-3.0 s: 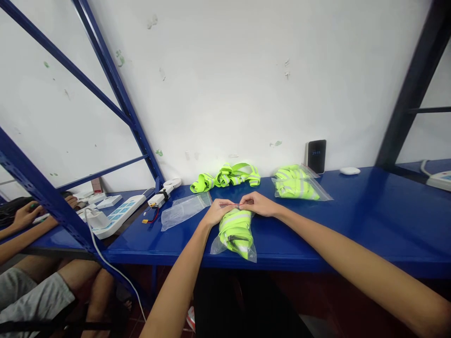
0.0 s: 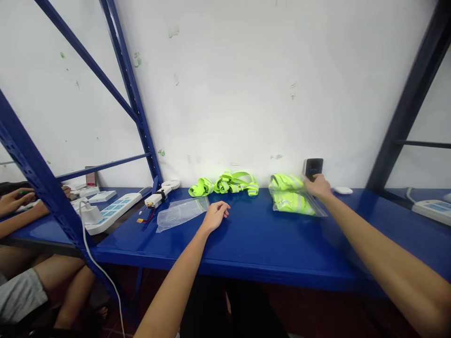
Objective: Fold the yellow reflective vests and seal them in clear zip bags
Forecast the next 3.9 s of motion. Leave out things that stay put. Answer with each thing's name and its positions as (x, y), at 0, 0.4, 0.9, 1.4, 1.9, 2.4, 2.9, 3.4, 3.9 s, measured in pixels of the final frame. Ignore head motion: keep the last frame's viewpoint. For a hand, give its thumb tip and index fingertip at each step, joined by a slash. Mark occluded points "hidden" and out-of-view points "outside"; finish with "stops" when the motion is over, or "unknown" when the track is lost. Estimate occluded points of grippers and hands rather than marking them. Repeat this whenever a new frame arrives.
yellow reflective strap vest: (236, 183) (236, 183) (239, 186) (236, 192) (232, 207) (234, 210) (242, 201) (226, 198) (249, 204)
left hand: (227, 205)/(230, 210) (228, 206)/(231, 212) (228, 207)/(231, 213) (222, 200)/(218, 191) (221, 200)/(218, 193) (233, 206)/(232, 210) (229, 199)/(229, 197) (206, 177)/(212, 170) (214, 177)/(216, 158)

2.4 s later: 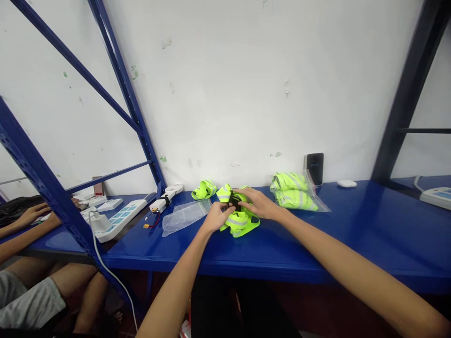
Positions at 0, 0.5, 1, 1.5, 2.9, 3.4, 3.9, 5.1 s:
yellow reflective strap vest: (237, 210) (243, 201) (226, 200) (248, 206) (248, 216) (243, 200) (233, 198) (237, 197)
left hand: (236, 207)/(235, 211) (229, 201)/(230, 199) (207, 180)/(212, 172) (214, 180)/(216, 161) (221, 193)/(221, 197) (221, 184)/(223, 189) (214, 183)/(216, 188) (224, 190)/(231, 190)
right hand: (243, 202)/(234, 190) (254, 164)/(253, 161) (237, 183)/(229, 173) (240, 181)/(242, 147) (255, 175)/(250, 169) (228, 214)/(227, 195) (230, 212)/(223, 204) (235, 212)/(234, 195)

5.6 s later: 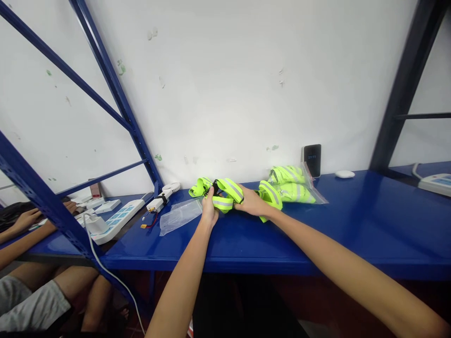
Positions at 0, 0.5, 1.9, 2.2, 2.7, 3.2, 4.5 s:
yellow reflective strap vest: (230, 195) (227, 202) (238, 207) (236, 212) (235, 211) (237, 208) (225, 190)
left hand: (213, 186)/(216, 186) (204, 184)/(220, 188) (235, 209)/(230, 198) (235, 218)/(233, 218) (231, 224)/(230, 222) (231, 220)/(228, 225) (223, 191)/(221, 187)
right hand: (234, 207)/(228, 188) (227, 223)/(220, 194) (237, 204)/(233, 201) (234, 205)/(231, 207) (235, 215)/(228, 211) (230, 239)/(225, 219) (238, 195)/(240, 207)

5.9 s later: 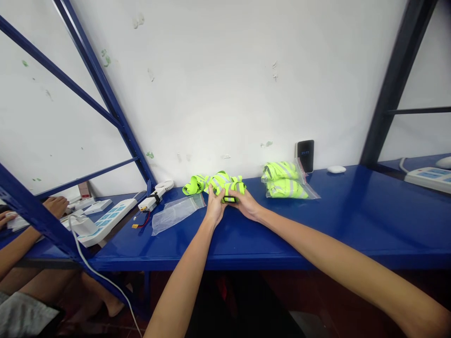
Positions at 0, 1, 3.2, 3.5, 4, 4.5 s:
yellow reflective strap vest: (226, 186) (227, 197) (244, 191) (243, 188) (240, 184) (221, 193)
left hand: (226, 189)/(218, 180) (212, 186)/(212, 181) (228, 223)/(245, 214) (233, 225)/(241, 205) (233, 212)/(234, 213) (225, 205)/(225, 198)
right hand: (229, 191)/(228, 185) (235, 199)/(234, 184) (256, 174)/(259, 173) (254, 170)/(258, 168) (254, 168)/(258, 167) (231, 179)/(232, 180)

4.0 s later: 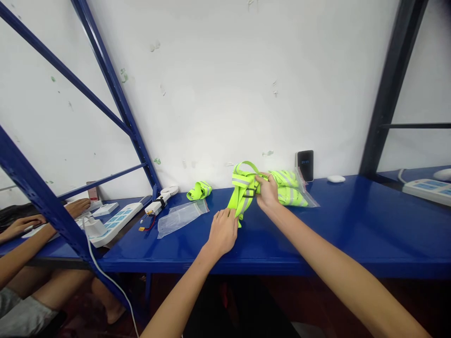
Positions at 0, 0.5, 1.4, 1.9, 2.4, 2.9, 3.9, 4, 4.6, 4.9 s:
yellow reflective strap vest: (243, 191) (225, 198) (245, 220) (248, 220) (241, 219) (242, 215) (241, 209) stops
left hand: (236, 217)/(237, 218) (228, 211)/(228, 203) (232, 210)/(232, 209) (241, 213)/(237, 198) (243, 211)/(244, 216) (250, 221)/(246, 211) (245, 212)/(244, 207) (244, 212)/(244, 203) (239, 206)/(229, 191) (230, 197)/(228, 191)
right hand: (256, 176)/(260, 175) (234, 186)/(236, 187) (241, 207)/(249, 209) (246, 208)/(250, 207) (240, 198)/(247, 201) (239, 196)/(245, 201) (236, 198)/(241, 197) (235, 203)/(241, 195) (241, 212)/(242, 197) (240, 211)/(239, 192)

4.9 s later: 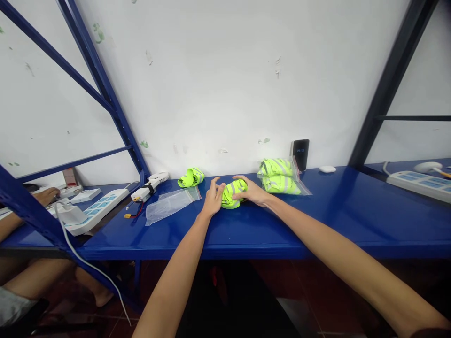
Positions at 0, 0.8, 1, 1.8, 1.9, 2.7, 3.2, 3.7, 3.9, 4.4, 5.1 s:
yellow reflective strap vest: (233, 193) (227, 193) (222, 193) (224, 188) (225, 188) (226, 185) (225, 187) (229, 189) (232, 188) (232, 186) (229, 191)
clear zip bag: (173, 205) (173, 205) (173, 205) (180, 199) (182, 199) (191, 198) (196, 196) (197, 188) (203, 191) (202, 195) (199, 197)
left hand: (224, 184)/(222, 178) (217, 184)/(219, 182) (203, 184)/(202, 180) (197, 198)/(193, 197) (199, 201)/(194, 201) (207, 195)/(210, 194) (206, 187)/(209, 188) (213, 190)/(216, 191) (224, 198)/(223, 192) (227, 203)/(219, 180) (226, 202)/(222, 183)
right hand: (234, 199)/(234, 180) (224, 199)/(226, 182) (222, 195)/(226, 182) (225, 189)/(231, 180) (225, 190)/(231, 180) (228, 179)/(231, 178) (225, 183)/(231, 179) (227, 185)/(233, 181) (232, 181)/(238, 180) (231, 181)/(238, 178) (226, 186)/(233, 182)

